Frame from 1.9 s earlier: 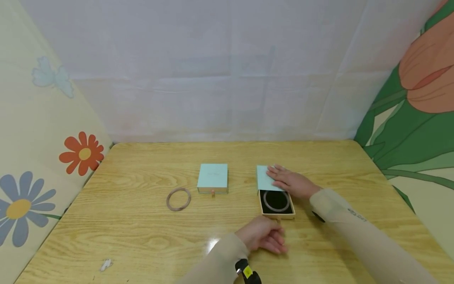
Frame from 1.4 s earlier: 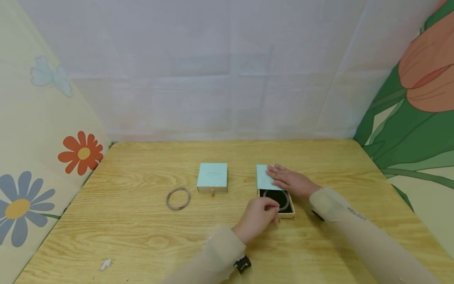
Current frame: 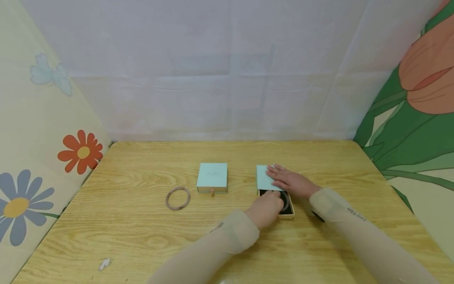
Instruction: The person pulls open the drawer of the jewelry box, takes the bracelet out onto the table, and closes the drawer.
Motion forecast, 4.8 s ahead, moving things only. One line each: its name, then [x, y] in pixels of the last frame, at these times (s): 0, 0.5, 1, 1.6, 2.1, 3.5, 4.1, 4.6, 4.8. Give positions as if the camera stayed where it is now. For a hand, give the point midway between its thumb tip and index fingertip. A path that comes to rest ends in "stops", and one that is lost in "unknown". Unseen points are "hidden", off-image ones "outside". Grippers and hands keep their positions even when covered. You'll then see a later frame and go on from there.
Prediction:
translucent mauve bangle bracelet: [278, 200] [278, 200] [278, 200] [278, 199] [277, 200] [263, 197] [248, 192] [237, 187] [234, 185]
left hand: [282, 213] [282, 214] [283, 212] [283, 207] [276, 200] [259, 194] [241, 191] [228, 186] [225, 185]

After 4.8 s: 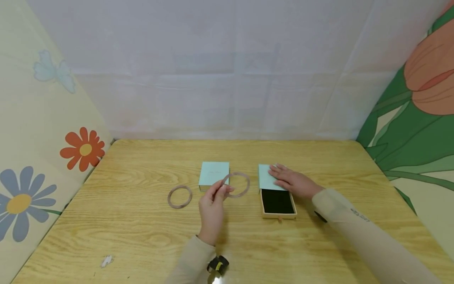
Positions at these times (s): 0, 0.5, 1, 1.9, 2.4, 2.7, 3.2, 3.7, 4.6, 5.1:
translucent mauve bangle bracelet: [236, 185] [230, 182] [222, 180] [203, 177] [196, 177] [191, 176] [184, 176] [179, 177] [169, 178] [168, 178]
left hand: [227, 185] [221, 183] [213, 182] [196, 181] [188, 181] [183, 181] [176, 181] [172, 181] [162, 182] [160, 182]

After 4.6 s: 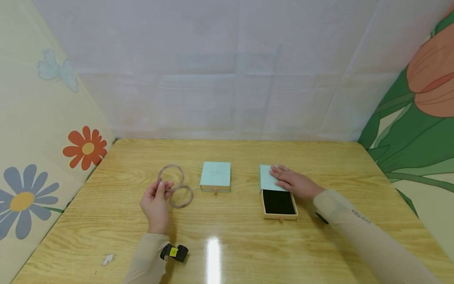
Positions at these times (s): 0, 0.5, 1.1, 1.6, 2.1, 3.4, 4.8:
translucent mauve bangle bracelet: [171, 177] [169, 177] [165, 178] [161, 183] [157, 187] [153, 195] [156, 198]
left hand: [163, 182] [162, 181] [158, 181] [153, 186] [150, 190] [146, 196] [152, 209]

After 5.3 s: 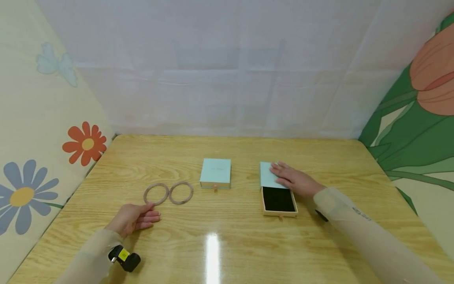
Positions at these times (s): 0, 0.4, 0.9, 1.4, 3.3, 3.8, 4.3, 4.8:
left hand: [154, 208] [159, 209] [173, 213] [193, 211] [239, 215] [246, 216] [262, 220] [272, 222]

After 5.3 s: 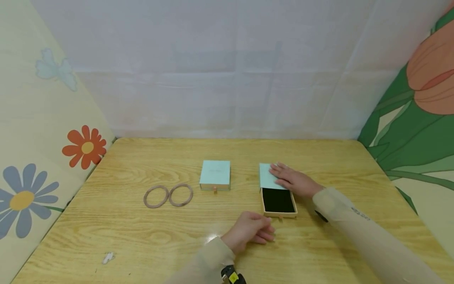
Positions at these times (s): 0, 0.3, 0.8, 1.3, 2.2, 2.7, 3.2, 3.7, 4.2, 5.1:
left hand: [276, 228] [280, 228] [284, 227] [288, 224] [288, 221] [289, 221] [286, 220] [286, 219] [286, 218] [286, 215]

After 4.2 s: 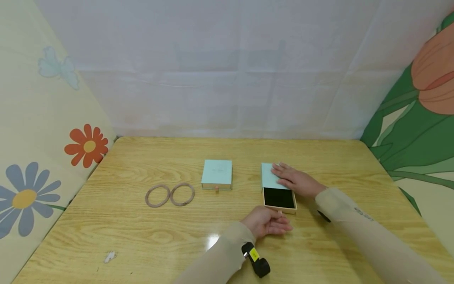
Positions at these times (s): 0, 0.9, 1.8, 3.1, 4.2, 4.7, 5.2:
left hand: [288, 218] [288, 215] [288, 214] [287, 210] [287, 207] [287, 205] unknown

